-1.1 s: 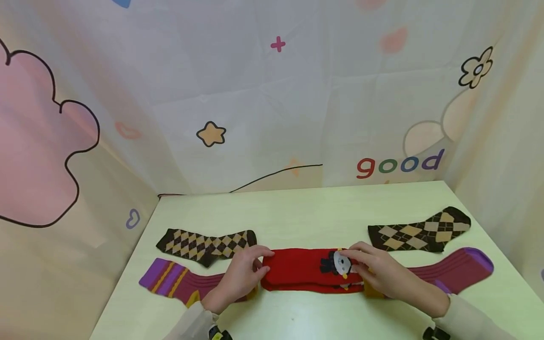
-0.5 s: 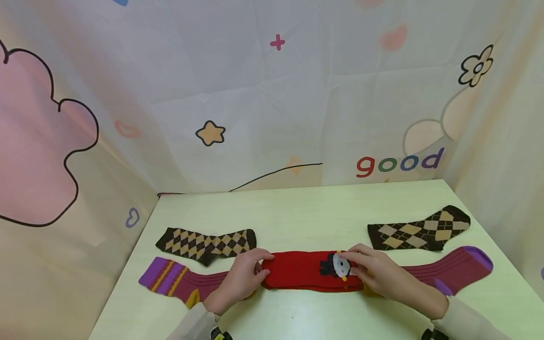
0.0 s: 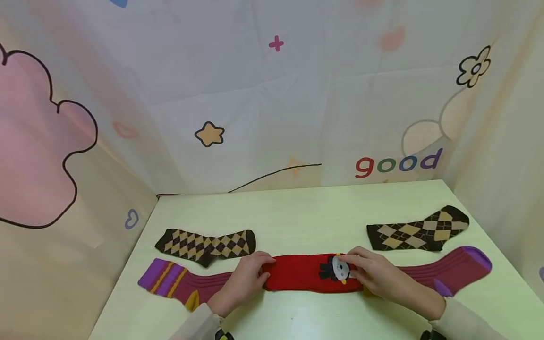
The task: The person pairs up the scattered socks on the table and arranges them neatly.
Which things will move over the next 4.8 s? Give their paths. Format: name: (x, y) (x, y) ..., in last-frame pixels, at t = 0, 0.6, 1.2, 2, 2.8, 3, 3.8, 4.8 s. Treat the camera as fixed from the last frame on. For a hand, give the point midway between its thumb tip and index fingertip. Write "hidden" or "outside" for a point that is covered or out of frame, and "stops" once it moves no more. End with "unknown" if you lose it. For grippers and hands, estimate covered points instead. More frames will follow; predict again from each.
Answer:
left hand: (276, 261) (277, 262) (277, 262) (277, 262) (277, 262) (277, 262) (279, 257) (290, 272)
right hand: (343, 260) (343, 260) (343, 260) (342, 261) (345, 265) (345, 265) (342, 264) (329, 274)

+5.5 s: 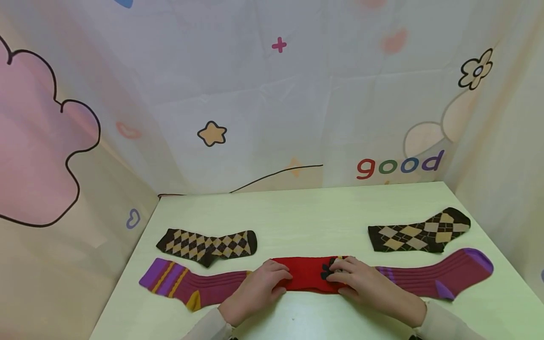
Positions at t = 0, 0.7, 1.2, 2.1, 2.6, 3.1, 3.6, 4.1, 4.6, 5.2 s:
red socks with cartoon figure: (310, 274) (310, 273) (308, 263) (307, 243) (306, 231) (306, 220) (304, 211) (304, 204) (304, 198) (304, 196)
left hand: (290, 276) (290, 276) (290, 267) (291, 249) (289, 236) (288, 226) (288, 219) (287, 214) stops
right hand: (331, 278) (332, 278) (331, 269) (330, 248) (330, 236) (329, 226) (327, 219) (326, 213) (325, 209) (324, 207)

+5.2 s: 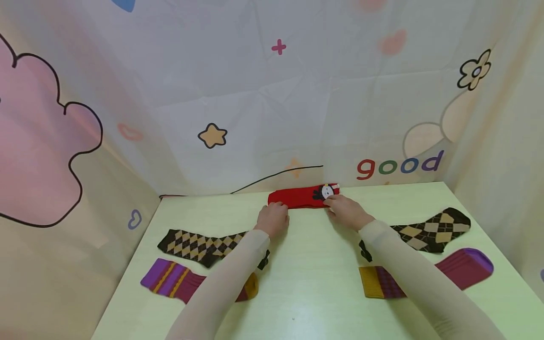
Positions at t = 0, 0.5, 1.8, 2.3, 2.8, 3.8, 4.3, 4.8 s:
left hand: (287, 214) (287, 213) (286, 208) (276, 211) (259, 213) (215, 222) (196, 229) (193, 232)
right hand: (325, 208) (325, 208) (311, 205) (302, 209) (290, 213) (264, 225) (255, 229) (250, 233)

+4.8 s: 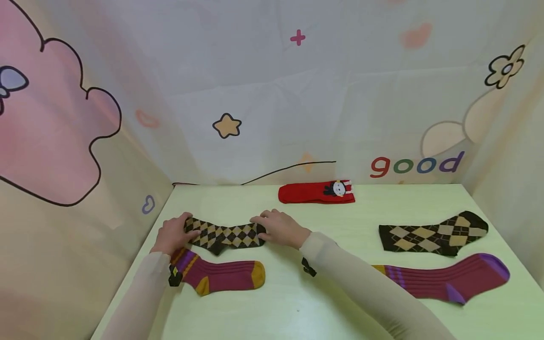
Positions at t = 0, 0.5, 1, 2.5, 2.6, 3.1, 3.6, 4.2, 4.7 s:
brown argyle sock: (220, 235) (219, 236) (220, 236) (221, 239) (222, 239) (223, 238) (224, 236) (239, 230) (257, 228)
left hand: (204, 220) (204, 222) (203, 223) (197, 225) (196, 225) (194, 216) (192, 211) (202, 205) (217, 206)
right hand: (259, 225) (258, 228) (258, 230) (256, 232) (256, 232) (258, 231) (260, 229) (276, 220) (293, 217)

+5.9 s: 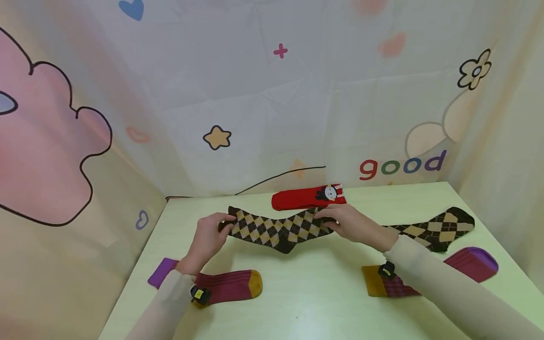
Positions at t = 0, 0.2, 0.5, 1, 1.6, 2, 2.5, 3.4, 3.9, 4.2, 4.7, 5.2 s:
brown argyle sock: (282, 232) (287, 234) (296, 236) (305, 244) (315, 253) (317, 259) stops
left hand: (240, 219) (245, 221) (251, 225) (258, 232) (265, 243) (267, 248) stops
right hand: (320, 221) (324, 220) (334, 222) (342, 229) (352, 236) (355, 241) (354, 245) stops

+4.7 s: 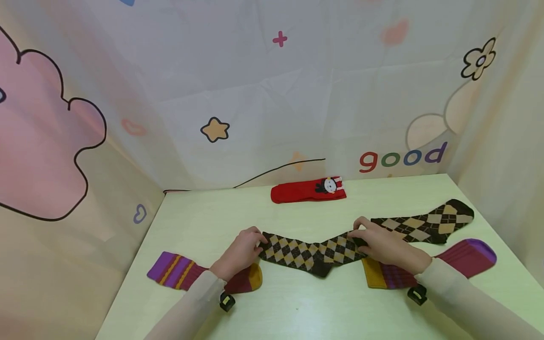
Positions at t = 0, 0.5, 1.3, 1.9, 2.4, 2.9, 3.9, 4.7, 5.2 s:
left hand: (269, 242) (269, 242) (269, 242) (276, 242) (288, 230) (312, 223) (356, 213) (382, 213) (386, 217)
right hand: (350, 239) (350, 239) (350, 239) (352, 233) (362, 220) (377, 207) (399, 192) (416, 192) (425, 196)

